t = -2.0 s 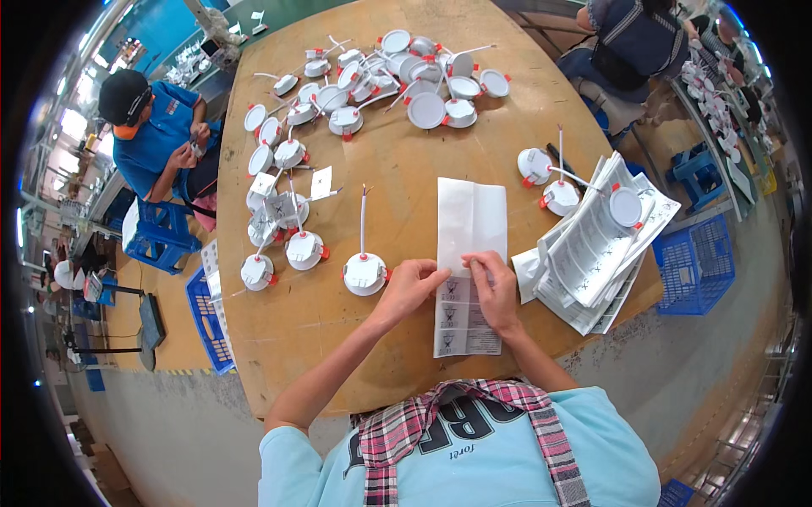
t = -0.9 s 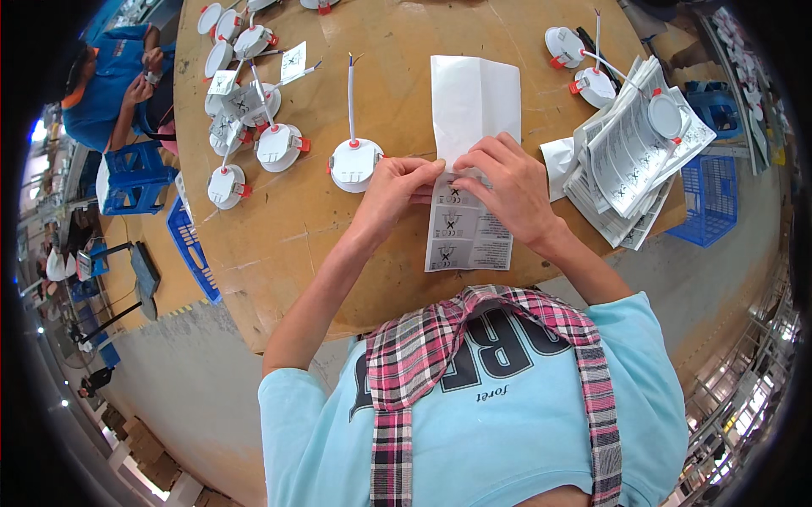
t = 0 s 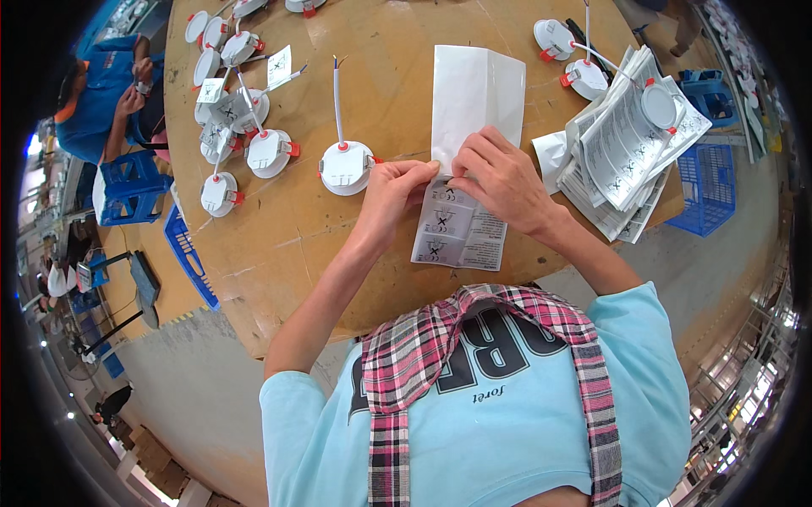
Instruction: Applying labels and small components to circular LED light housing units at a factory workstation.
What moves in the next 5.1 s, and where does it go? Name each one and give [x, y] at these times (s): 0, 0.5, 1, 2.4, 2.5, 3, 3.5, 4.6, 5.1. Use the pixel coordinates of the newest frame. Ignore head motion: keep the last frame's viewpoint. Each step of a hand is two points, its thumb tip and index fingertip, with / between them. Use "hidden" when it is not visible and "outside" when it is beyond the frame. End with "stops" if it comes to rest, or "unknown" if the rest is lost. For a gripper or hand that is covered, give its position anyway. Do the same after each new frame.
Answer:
silver printed label: [454, 191] [453, 191] [452, 209] [368, 162] [369, 160] [349, 152] [344, 117] [346, 105] [349, 109]
left hand: [431, 163]/[442, 174] [434, 165]/[441, 180] [417, 158]/[416, 172] [339, 172]/[347, 162] [337, 170]/[347, 159] [320, 147]/[324, 131] [323, 110]/[328, 113] [323, 100]/[327, 97] [326, 102]/[333, 100]
right hand: [457, 184]/[468, 172] [455, 182]/[463, 174] [461, 218]/[470, 209] [378, 154]/[371, 114] [383, 157]/[384, 139] [359, 141]/[365, 131] [365, 109]/[371, 107] [360, 98]/[362, 91] [369, 96]/[368, 91]

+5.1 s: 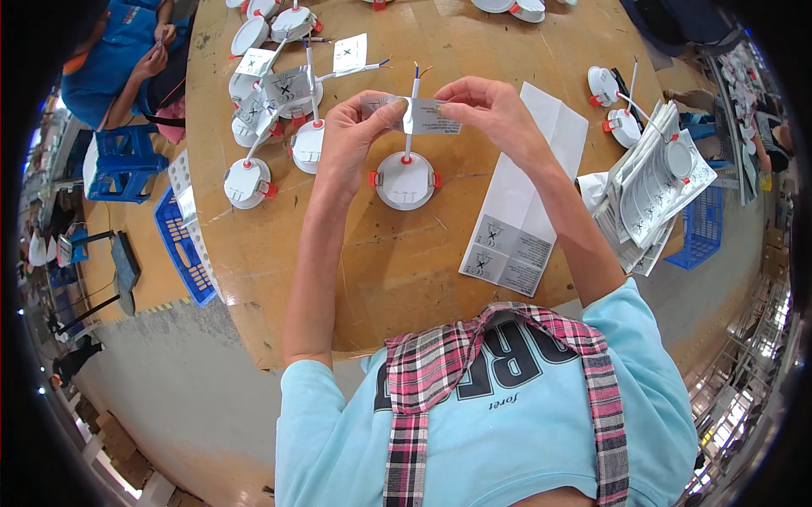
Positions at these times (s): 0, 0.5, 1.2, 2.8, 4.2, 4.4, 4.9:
silver printed label: [414, 115] [431, 126] [439, 122] [427, 130] [433, 114] [432, 115] [440, 117]
round white LED light with red clips and wire: [405, 180] [409, 188] [410, 186] [426, 191] [423, 183] stops
left hand: [398, 103]/[400, 103] [423, 113]/[425, 113] [397, 105]/[364, 86] [422, 111]/[426, 115] [414, 102]/[427, 103] [414, 103]/[425, 103] [427, 104]/[429, 108]
right hand: [444, 107]/[438, 101] [432, 113]/[437, 111] [449, 117]/[452, 118] [456, 135]/[461, 126] [459, 113]/[457, 105] [459, 112]/[460, 96] [459, 113]/[459, 97]

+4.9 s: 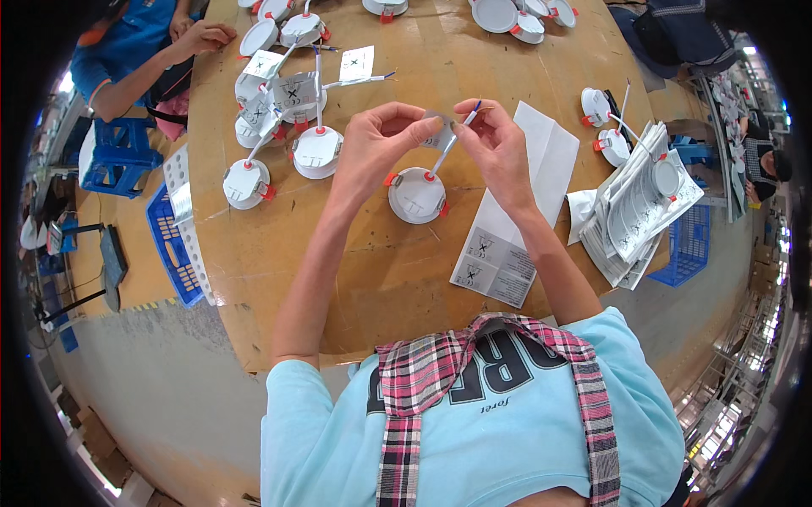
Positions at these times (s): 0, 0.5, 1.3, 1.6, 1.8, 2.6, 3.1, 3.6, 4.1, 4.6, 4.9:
silver printed label: [438, 131] [426, 125] [431, 124] [435, 128] [437, 130] [422, 130] [446, 122] [441, 121] [472, 161] stops
round white LED light with red clips and wire: [416, 194] [415, 193] [422, 192] [419, 195] [418, 197] [419, 199] [430, 200] [430, 199] [415, 241] stops
left hand: [426, 118]/[428, 122] [417, 116]/[418, 120] [420, 120]/[426, 125] [424, 121]/[429, 127] [424, 124]/[428, 128] [448, 148]/[443, 142] [448, 163]/[443, 164] [451, 170]/[435, 158] [426, 182]/[440, 201] [434, 181]/[442, 198] [434, 180]/[442, 196]
right hand: [456, 127]/[457, 112] [447, 131]/[441, 135] [451, 124]/[446, 129] [450, 122]/[446, 127] [451, 125]/[447, 132] [447, 127]/[448, 131] [465, 115]/[464, 121] [465, 113]/[460, 114] [473, 141]/[453, 132] [471, 169]/[456, 164] [469, 175]/[455, 168]

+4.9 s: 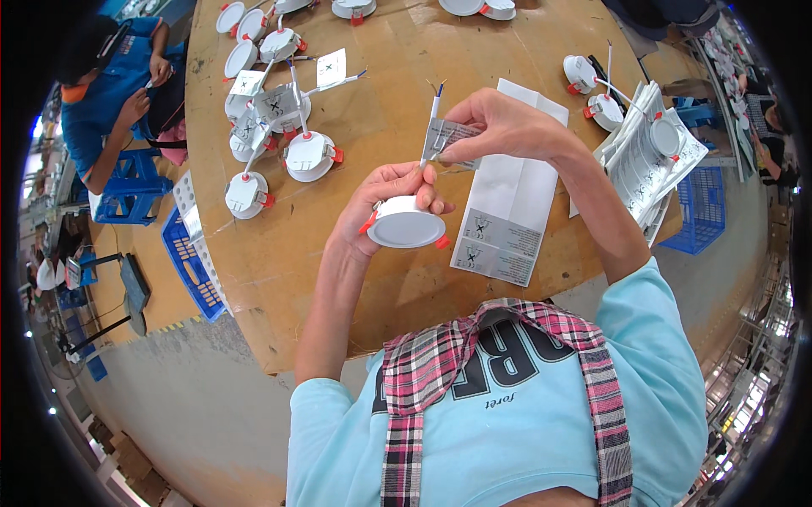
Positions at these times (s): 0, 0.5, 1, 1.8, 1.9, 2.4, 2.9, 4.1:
silver printed label: [453, 143] [414, 134] [320, 120] [286, 124] [280, 125] [277, 114] stops
round white LED light with red clips and wire: [406, 222] [402, 215] [323, 183] [302, 179] [296, 181] stops
round white LED light with red clips and tagged wire: [289, 110] [289, 110] [289, 110] [287, 91] [310, 78] [412, 182] [406, 211] [408, 209]
left hand: [415, 166]/[426, 180] [408, 179]/[415, 177] [336, 165]/[325, 151] [328, 176]/[295, 143] [322, 173]/[290, 142] [383, 158]/[351, 128] [377, 142]/[384, 144] [406, 136]/[397, 133]
right hand: [449, 156]/[438, 151] [458, 115]/[446, 112] [679, 82]/[647, 53] [352, 66]/[351, 78] [386, 50]/[387, 63] [448, 106]/[454, 115] [408, 99]/[409, 104] [417, 127]/[421, 137]

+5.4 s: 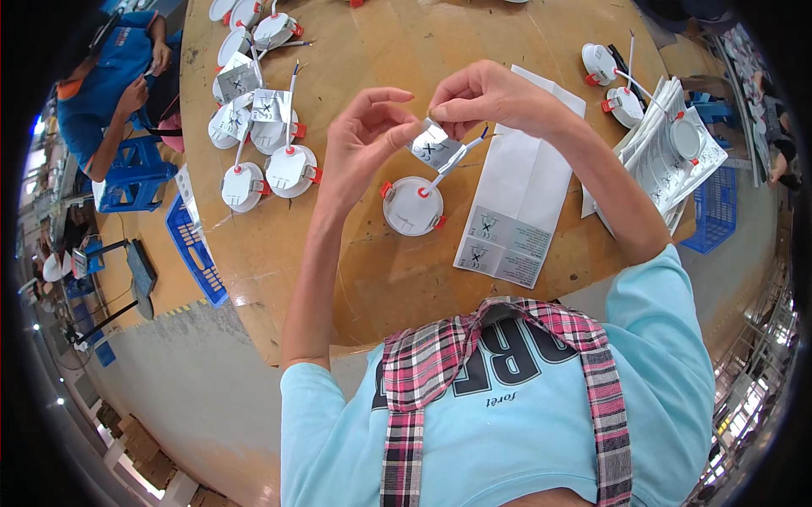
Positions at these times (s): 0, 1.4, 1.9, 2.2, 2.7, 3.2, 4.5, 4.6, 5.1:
round white LED light with red clips and tagged wire: [414, 205] [467, 148] [465, 147] [466, 146] [461, 148] [462, 145] [456, 149] [452, 150] [447, 156]
left hand: [420, 131]/[410, 106] [430, 193]/[429, 184] [425, 189]/[427, 186] [430, 191]/[435, 185] [426, 189]/[435, 187] [436, 193]/[438, 186] [434, 205]/[429, 203] [431, 204]/[426, 204] [427, 198]/[431, 195]
right hand: [437, 119]/[438, 133] [451, 188]/[443, 184] [449, 192]/[442, 191] [451, 192]/[445, 191] [457, 191]/[446, 194] [455, 193]/[447, 196] [454, 204]/[449, 203] stops

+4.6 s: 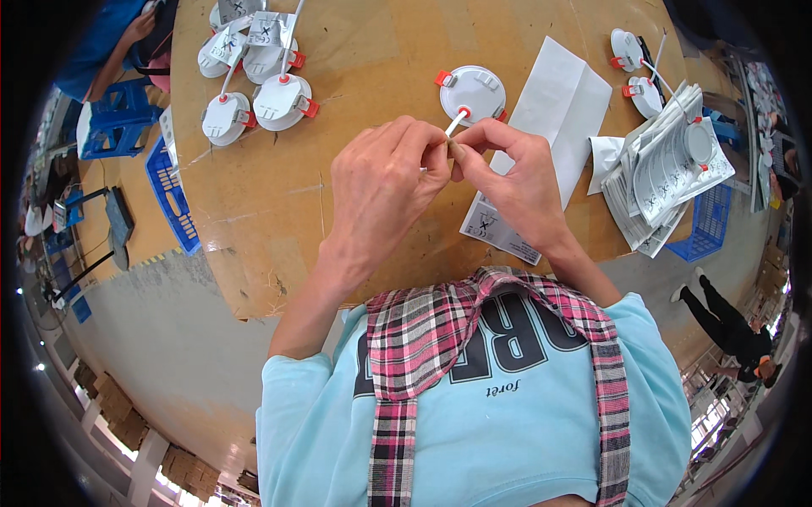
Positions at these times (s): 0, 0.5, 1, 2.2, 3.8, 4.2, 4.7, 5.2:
round white LED light with red clips and tagged wire: [472, 95] [466, 100] [472, 91] [424, 129] [420, 120] stops
left hand: [440, 149]/[434, 148] [437, 141]/[440, 139] [436, 133]/[442, 122] [453, 159]/[438, 147] [471, 170]/[469, 166] [470, 168]/[470, 162] [472, 173]/[468, 171] [474, 176]/[468, 176]
right hand: [462, 152]/[456, 151] [465, 155]/[457, 151] [481, 150]/[467, 145] [515, 167]/[501, 164] [495, 179]/[495, 171] [498, 174]/[488, 168] [500, 174]/[484, 175] [495, 179]/[484, 178]

